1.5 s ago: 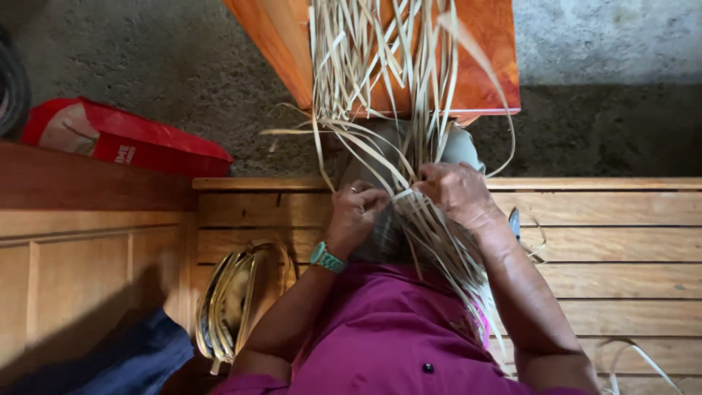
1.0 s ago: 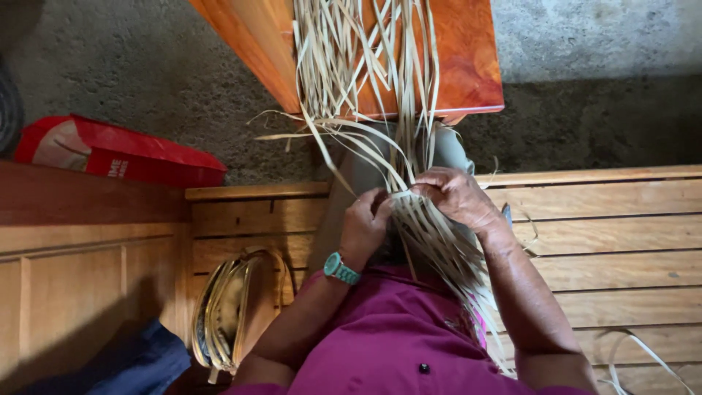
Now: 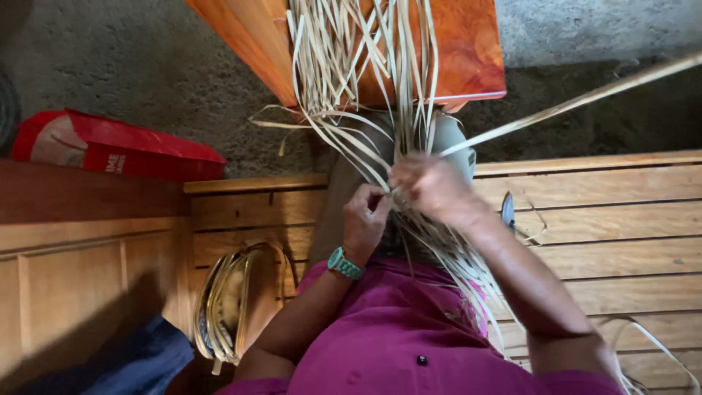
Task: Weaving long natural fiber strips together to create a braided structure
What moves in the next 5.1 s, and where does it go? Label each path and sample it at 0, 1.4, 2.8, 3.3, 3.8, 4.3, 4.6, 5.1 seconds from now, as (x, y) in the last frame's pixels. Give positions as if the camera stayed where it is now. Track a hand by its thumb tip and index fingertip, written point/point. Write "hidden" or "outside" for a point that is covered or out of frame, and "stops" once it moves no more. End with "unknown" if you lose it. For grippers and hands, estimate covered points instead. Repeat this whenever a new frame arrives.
left hand: (386, 195)/(384, 195) (390, 194)/(391, 191) (392, 188)/(391, 186) (394, 188)/(394, 189) (396, 187)/(391, 191) (398, 185)/(397, 182) (395, 184)/(398, 174) (407, 185)/(400, 181)
right hand: (394, 181)/(397, 180) (399, 211)/(402, 211) (403, 202)/(409, 205) (406, 195)/(413, 206) (396, 188)/(401, 185) (418, 199)/(425, 195) (412, 202)/(420, 200) (393, 178)/(397, 182)

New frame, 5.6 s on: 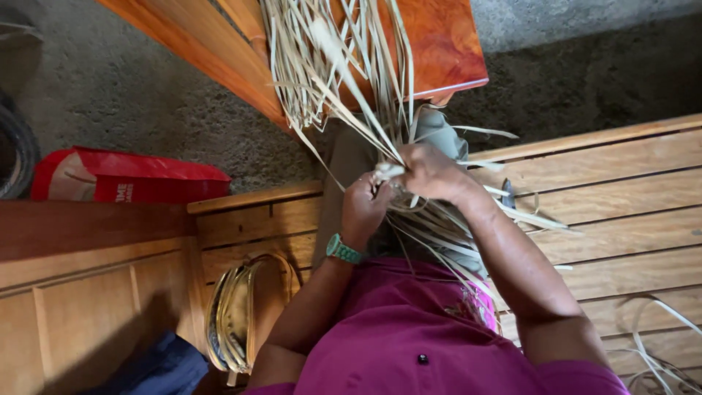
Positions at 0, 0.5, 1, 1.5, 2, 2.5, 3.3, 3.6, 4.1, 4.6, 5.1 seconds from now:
woven fiber strip piece: (399, 194) (398, 202) (402, 198) (402, 200) (401, 194) (393, 209) (383, 207) (385, 219) (391, 223) (389, 209) (396, 204)
left hand: (389, 183)/(385, 184) (388, 190)/(393, 186) (391, 189)/(395, 182) (397, 183)/(395, 176) (395, 187)/(389, 178) (380, 195)/(381, 177) (359, 171)/(356, 165) (188, 134)/(167, 132) (389, 214)/(375, 209) (380, 204)/(379, 203) (388, 201)/(381, 204)
right hand: (396, 182)/(400, 173) (394, 204)/(395, 193) (409, 198)/(419, 186) (401, 189)/(409, 186) (404, 180)/(408, 175) (402, 211)/(416, 212) (402, 244)/(399, 205) (407, 254)/(401, 212) (397, 277)/(390, 230) (459, 276)/(448, 257) (346, 112)/(323, 105)

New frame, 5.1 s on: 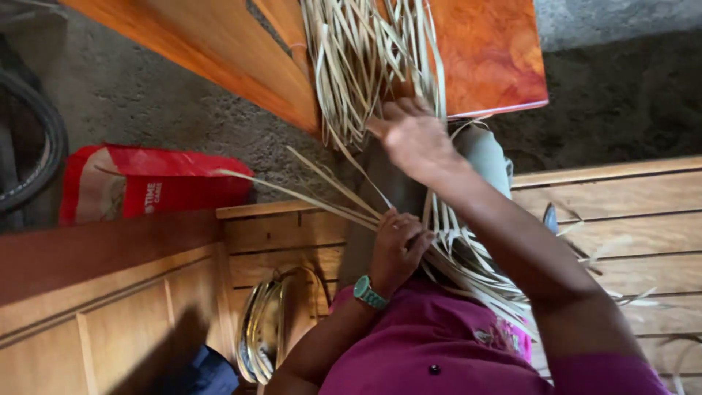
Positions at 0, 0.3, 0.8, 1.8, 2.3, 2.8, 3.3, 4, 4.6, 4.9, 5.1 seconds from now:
woven fiber strip piece: (441, 237) (441, 236) (446, 242) (442, 240) (431, 244) (424, 247) (446, 243) (431, 241) (439, 247) (431, 244) (427, 244)
single pale fiber strip: hidden hidden (394, 160) (485, 223) (493, 222) (494, 223) (534, 217) (506, 220) (505, 223) (492, 222) (491, 220)
left hand: (432, 233)/(425, 235) (433, 232)/(423, 223) (435, 234)/(418, 221) (439, 231)/(426, 227) (427, 229)/(420, 227) (422, 232)/(418, 235) (431, 232)/(424, 230) (429, 238)/(422, 239) (422, 232)/(419, 229) stops
right hand: (395, 135)/(370, 125) (363, 119)/(366, 123) (446, 205)/(429, 194) (507, 226)/(499, 225) (440, 259)/(449, 261) (428, 236)/(430, 245) (451, 220)/(449, 218) (426, 218)/(428, 217) (436, 253)/(438, 249) (430, 248)/(441, 253) (428, 254)/(437, 250)

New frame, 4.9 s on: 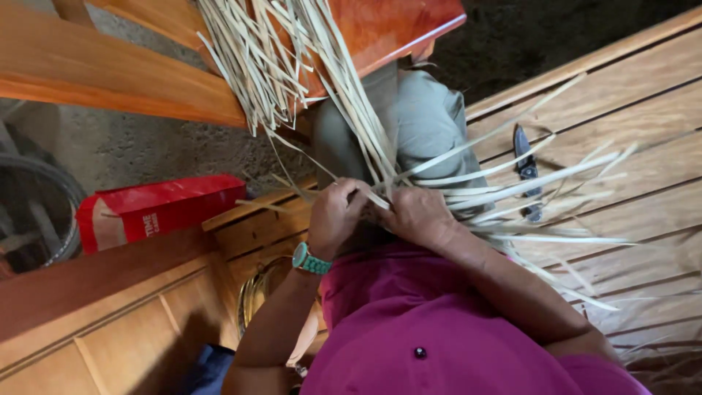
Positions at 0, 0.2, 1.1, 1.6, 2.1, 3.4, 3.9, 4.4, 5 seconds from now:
woven fiber strip piece: (378, 202) (377, 203) (382, 199) (377, 195) (376, 196) (388, 195) (385, 195) (389, 195) (392, 193)
left hand: (369, 188)/(363, 189) (369, 190)/(363, 193) (373, 191)/(364, 197) (369, 186)/(366, 192) (370, 182)/(368, 185) (379, 183)/(374, 182) (378, 177)/(377, 182) (381, 182)/(380, 180) (388, 183)/(377, 183)
right hand: (379, 206)/(396, 208) (383, 212)/(394, 206) (368, 186)/(368, 181) (362, 186)/(378, 182) (374, 202)/(376, 194) (375, 178)/(381, 174) (386, 201)/(391, 188) (388, 199)/(409, 200) (388, 176)/(401, 173)

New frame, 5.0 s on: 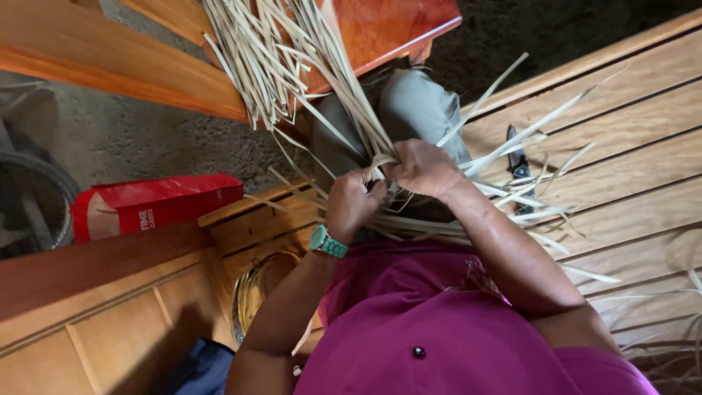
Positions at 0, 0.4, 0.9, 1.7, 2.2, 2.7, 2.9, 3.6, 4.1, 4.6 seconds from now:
woven fiber strip piece: (389, 187) (389, 186) (392, 190) (390, 184) (391, 182) (390, 190) (383, 190) (380, 181) (374, 176) (370, 179)
left hand: (386, 177)/(375, 177) (381, 178)/(379, 172) (380, 183)/(381, 177) (393, 179)/(390, 176) (385, 165)/(385, 158) (379, 161)/(376, 163) (380, 164)/(386, 162) (339, 65)/(342, 60) (344, 152)/(331, 153) (349, 166)/(346, 166)
right hand: (386, 170)/(398, 168) (389, 187)/(392, 181) (401, 185)/(420, 183) (390, 180)/(395, 172) (399, 168)/(408, 168) (394, 171)/(435, 134) (377, 179)/(386, 149) (404, 227)/(391, 199) (404, 226)/(400, 195) (386, 203)/(382, 196)

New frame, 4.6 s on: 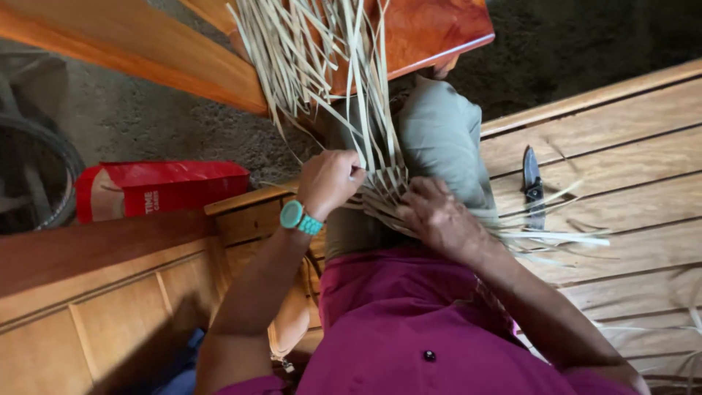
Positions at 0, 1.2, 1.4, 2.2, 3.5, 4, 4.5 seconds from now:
woven fiber strip piece: (384, 187) (375, 189) (384, 189) (365, 179) (362, 198) (377, 189) (369, 186)
single pale fiber strip: hidden hidden hidden hidden (294, 226) (308, 234) (305, 226)
left hand: (363, 171)/(359, 171) (368, 173)/(362, 173) (374, 174)/(369, 173) (312, 164)/(310, 149) (345, 213)/(345, 213) (363, 200)/(361, 196) (352, 196)/(356, 194)
right hand: (398, 212)/(395, 205) (384, 208)/(385, 204) (417, 205)/(418, 202) (382, 86)/(384, 58) (348, 188)/(356, 190) (364, 170)/(371, 169) (362, 173)/(364, 172)

